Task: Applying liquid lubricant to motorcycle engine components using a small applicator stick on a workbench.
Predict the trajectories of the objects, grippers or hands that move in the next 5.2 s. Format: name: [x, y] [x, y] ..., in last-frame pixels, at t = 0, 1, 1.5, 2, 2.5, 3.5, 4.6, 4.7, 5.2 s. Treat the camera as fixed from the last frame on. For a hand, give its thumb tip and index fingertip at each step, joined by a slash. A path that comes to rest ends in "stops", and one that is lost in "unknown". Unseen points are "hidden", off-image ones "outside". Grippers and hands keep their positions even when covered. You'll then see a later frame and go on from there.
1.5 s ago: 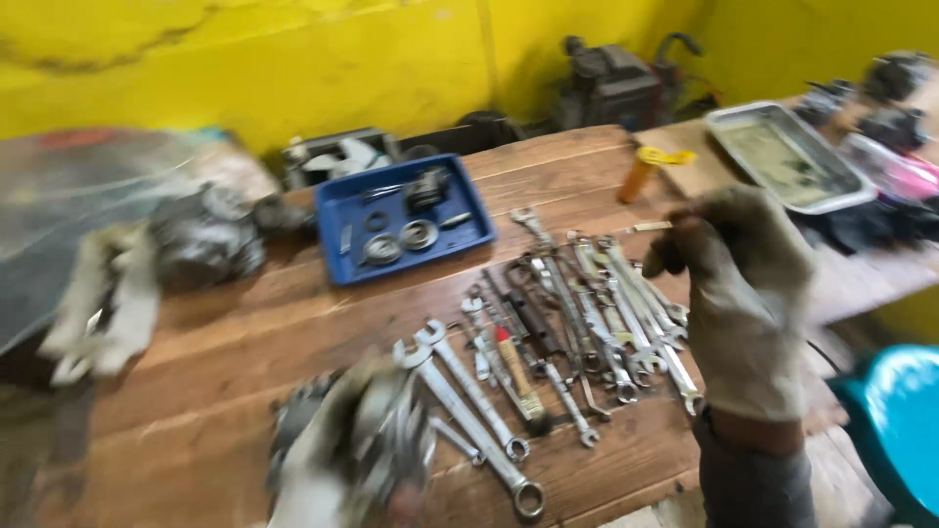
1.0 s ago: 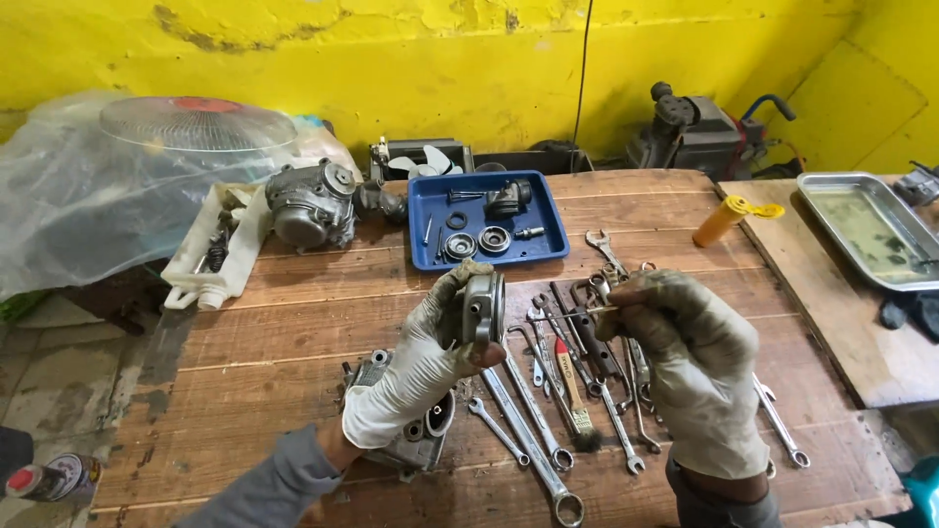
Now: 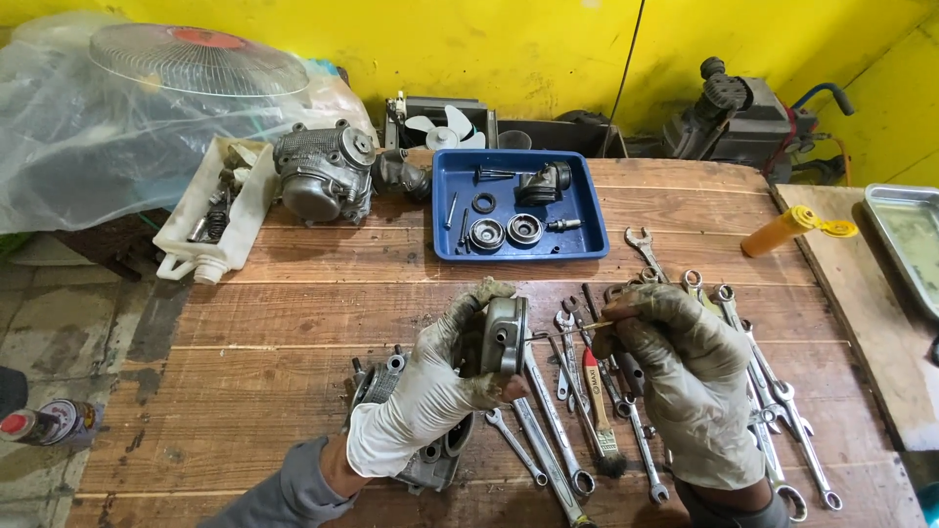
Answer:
thin applicator stick: [585, 329] [579, 330] [561, 338] [565, 329] [570, 323] [566, 338] [562, 322] [567, 322] [555, 323]
left hand: [520, 387]/[510, 299] [527, 387]/[509, 298] [523, 385]/[509, 296] [520, 385]/[508, 301] [526, 396]/[510, 298] [520, 387]/[503, 294] [524, 400]/[495, 289] [523, 399]/[493, 287] [520, 401]/[488, 288]
right hand: [625, 321]/[618, 311] [619, 327]/[611, 317] [608, 332]/[599, 322] [603, 328]/[594, 321] [613, 319]/[603, 309] [607, 338]/[597, 332] [597, 335]/[596, 325] [607, 332]/[603, 322] [586, 340]/[580, 325]

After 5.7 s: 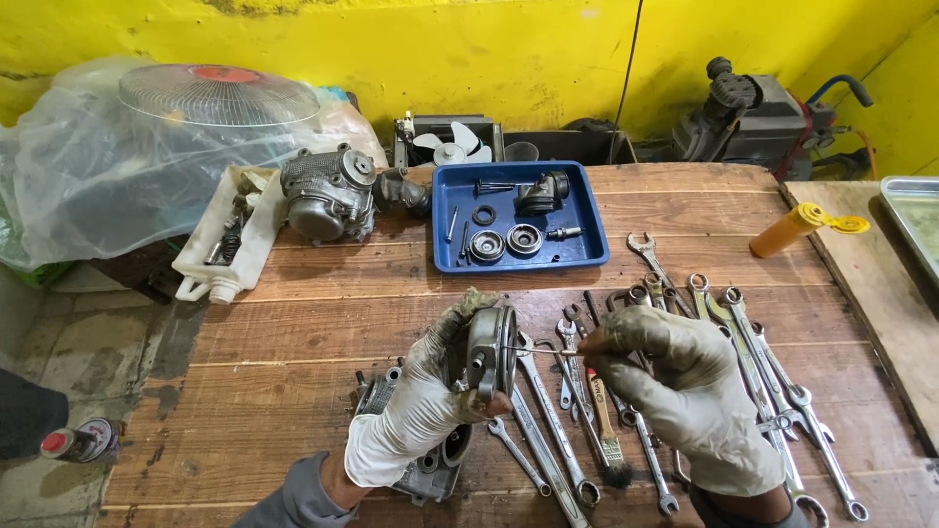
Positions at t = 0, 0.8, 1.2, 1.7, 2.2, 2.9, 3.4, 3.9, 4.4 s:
thin applicator stick: [547, 351] [557, 344] [549, 318] [552, 363] [551, 319] [548, 319] [555, 369] [552, 335] [551, 340]
left hand: [509, 407]/[483, 299] [510, 414]/[485, 302] [511, 413]/[488, 305] [510, 411]/[487, 306] [510, 417]/[490, 303] [510, 409]/[488, 304] [501, 393]/[483, 299] [497, 371]/[489, 304] [505, 387]/[499, 306]
right hand: [598, 356]/[586, 347] [603, 350]/[593, 343] [595, 326]/[586, 322] [596, 365]/[587, 359] [593, 330]/[585, 324] [588, 329]/[582, 322] [596, 373]/[586, 370] [594, 349]/[582, 332] [581, 350]/[571, 334]

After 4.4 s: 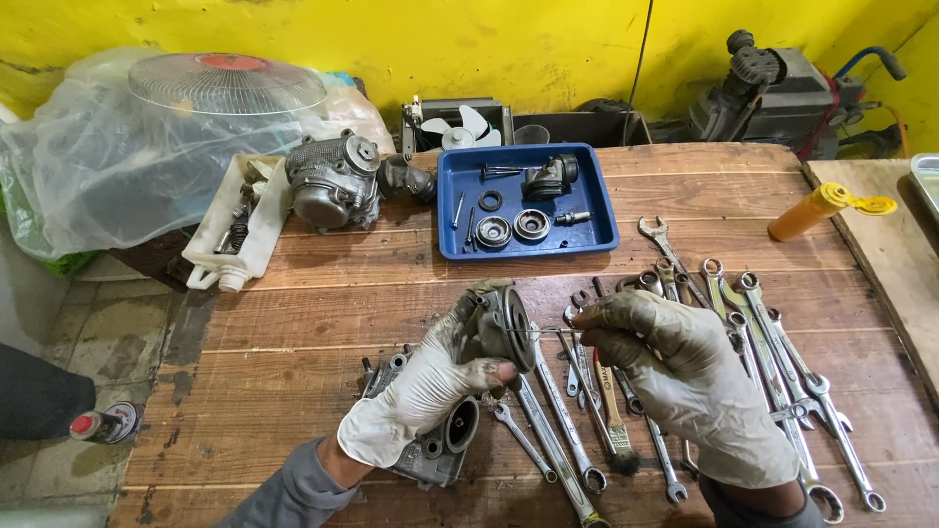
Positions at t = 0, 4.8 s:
right hand: [586, 339]/[576, 322] [852, 200]/[846, 192]

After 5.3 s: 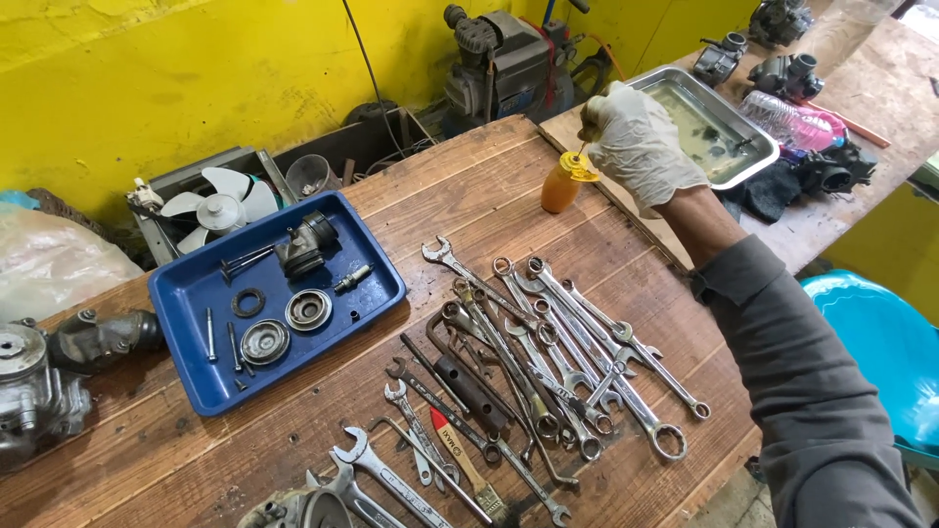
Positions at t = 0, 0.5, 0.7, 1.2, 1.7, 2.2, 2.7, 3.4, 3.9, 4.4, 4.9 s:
round metal engine cover: hidden [312, 524] outside outside outside outside outside outside stops
thin applicator stick: [581, 150] [519, 241] [482, 295] outside [329, 496] [321, 516] [324, 514] [316, 513] [313, 523] [309, 519] outside
right hand: [596, 140]/[590, 133] [580, 209]/[577, 210] [504, 355]/[510, 339] [345, 506]/[343, 466] [354, 475]/[353, 450] [357, 492]/[348, 475] [353, 485]/[345, 482] [359, 489]/[354, 474] [345, 501]/[336, 487] [340, 491]/[324, 484] [336, 515]/[332, 512]

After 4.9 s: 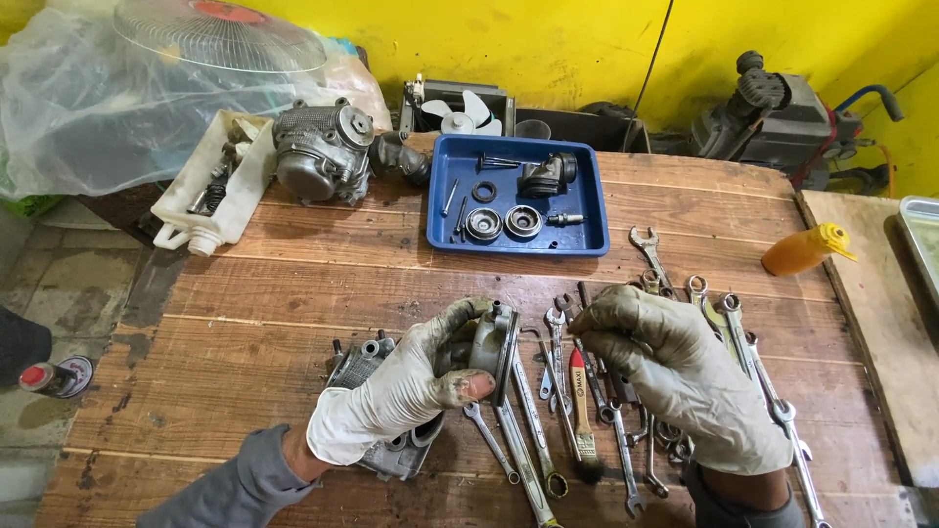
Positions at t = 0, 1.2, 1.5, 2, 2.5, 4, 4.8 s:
left hand: [488, 380]/[499, 313] [497, 387]/[504, 304] [495, 377]/[498, 300] [495, 379]/[496, 290] [491, 368]/[493, 291] [481, 348]/[496, 292] [486, 357]/[498, 300]
right hand: [584, 337]/[571, 338] [596, 342]/[587, 343] [596, 344]/[582, 344] [583, 345]/[569, 339] [582, 341]/[572, 342] [573, 336]/[566, 330] [576, 358]/[576, 353]

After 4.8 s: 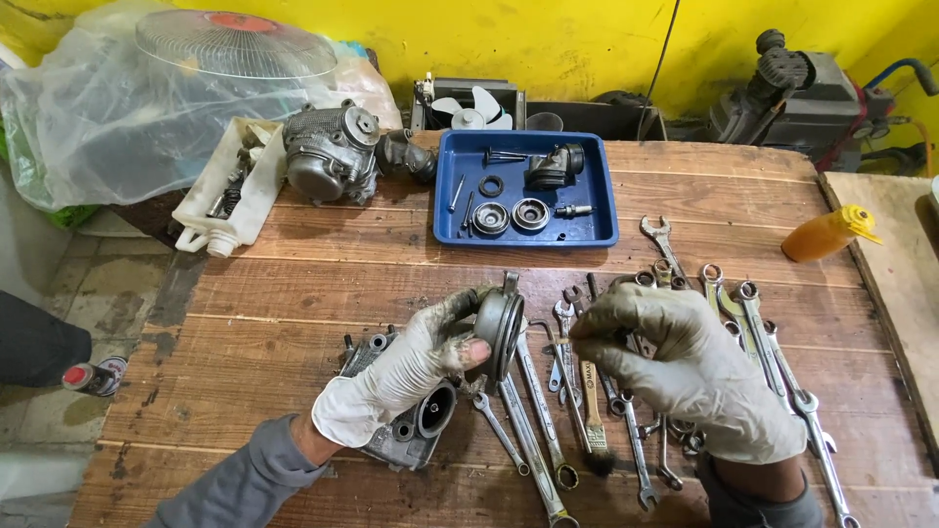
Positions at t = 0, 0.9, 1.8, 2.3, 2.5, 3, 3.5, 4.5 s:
round metal engine cover: [497, 330] [500, 329] [499, 327] [501, 328] [498, 332] [464, 335] [481, 349] [509, 337]
thin applicator stick: [547, 340] [541, 330] [548, 323] [556, 328] [569, 311] [603, 266] [815, 255] hidden
left hand: [488, 348]/[502, 292] [496, 358]/[505, 289] [497, 362]/[506, 291] [496, 365]/[504, 291] [494, 369]/[494, 296] [445, 379]/[444, 296] [465, 383]/[464, 310] [492, 349]/[499, 289]
right hand: [575, 347]/[576, 342] [579, 335]/[576, 335] [593, 327]/[583, 328] [590, 337]/[582, 342] [611, 326]/[595, 310] [623, 285]/[639, 282] [855, 259]/[878, 250] [854, 369]/[867, 360]

